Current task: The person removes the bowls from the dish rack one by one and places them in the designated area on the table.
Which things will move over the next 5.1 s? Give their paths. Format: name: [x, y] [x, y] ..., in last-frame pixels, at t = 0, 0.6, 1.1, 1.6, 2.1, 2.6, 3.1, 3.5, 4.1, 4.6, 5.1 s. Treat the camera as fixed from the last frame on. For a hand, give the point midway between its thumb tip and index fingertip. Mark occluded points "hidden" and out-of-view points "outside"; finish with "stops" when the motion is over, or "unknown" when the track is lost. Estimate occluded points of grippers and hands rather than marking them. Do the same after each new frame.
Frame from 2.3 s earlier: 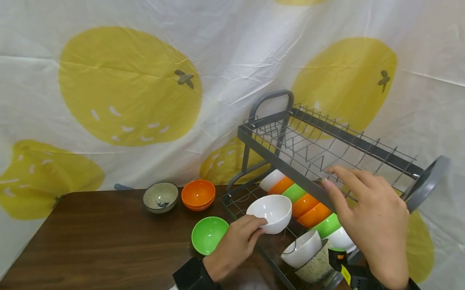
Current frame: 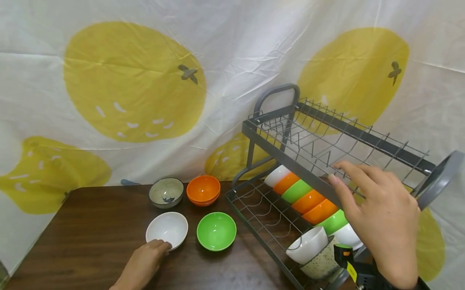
white bowl: [307, 245] [307, 245] [307, 245] [307, 245] [311, 246] [312, 245] [311, 247] [305, 236] [252, 206] [197, 204] [169, 220]
left hand: [170, 243] [187, 234] [237, 240] [275, 243] [293, 244] [297, 246] [293, 241] [284, 231] [239, 212] [193, 212] [168, 228]

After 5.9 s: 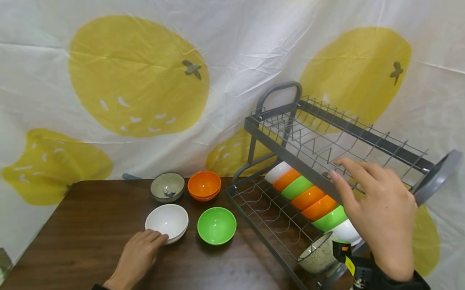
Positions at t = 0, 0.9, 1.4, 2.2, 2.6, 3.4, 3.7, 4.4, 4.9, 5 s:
speckled gray-green ceramic bowl: [319, 254] [319, 254] [319, 254] [319, 254] [321, 252] [320, 252] [321, 252] [317, 250] [292, 233] [286, 229]
left hand: [166, 234] [205, 225] [258, 243] [302, 248] [307, 250] [309, 253] [309, 253] [301, 247] [276, 233] [271, 231]

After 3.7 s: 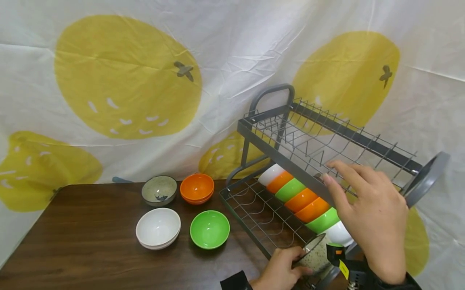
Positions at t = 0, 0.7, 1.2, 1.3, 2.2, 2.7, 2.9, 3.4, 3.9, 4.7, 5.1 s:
speckled gray-green ceramic bowl: [314, 255] [311, 252] [286, 236] [281, 233] [196, 186] [159, 182] [156, 183] [159, 184] stops
left hand: [303, 256] [295, 249] [270, 236] [265, 234] [191, 192] [163, 186] [161, 186] [163, 189] [161, 194] [161, 197] [169, 186]

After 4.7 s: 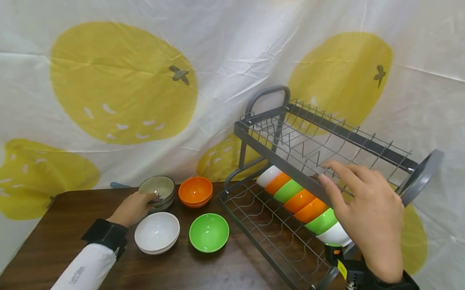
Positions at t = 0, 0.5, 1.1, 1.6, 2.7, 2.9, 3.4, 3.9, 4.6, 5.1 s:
white bowl: [268, 176] [268, 176] [268, 176] [268, 176] [270, 174] [270, 175] [271, 175] [272, 174] [252, 179] [206, 193]
left hand: [159, 201] [167, 190] [229, 180] [248, 178] [257, 174] [258, 174] [259, 176] [259, 175] [237, 183] [194, 200]

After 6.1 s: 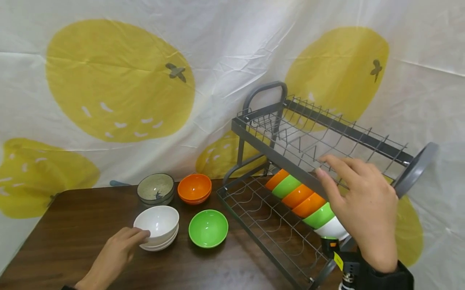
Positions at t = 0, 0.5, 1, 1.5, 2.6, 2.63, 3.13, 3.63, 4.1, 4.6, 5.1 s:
orange bowl: [277, 180] [277, 180] [277, 180] [277, 180] [277, 180] [277, 180] [276, 179] [277, 178] [275, 178] [265, 173] [244, 178]
left hand: [149, 229] [151, 235] [183, 219] [212, 207] [261, 180] [262, 179] [266, 177] [268, 179] [266, 176] [258, 176] [235, 190]

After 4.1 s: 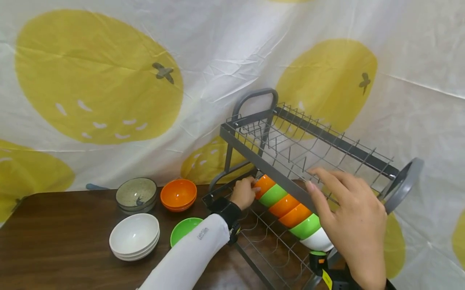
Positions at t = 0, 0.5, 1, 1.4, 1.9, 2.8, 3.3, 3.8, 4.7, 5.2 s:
orange bowl: [264, 186] [254, 181] [231, 188] [193, 187] [181, 185] [179, 190] stops
left hand: [254, 183] [246, 183] [222, 198] [193, 195] [182, 191] [179, 199] [182, 198] [212, 194] [256, 189] [264, 190]

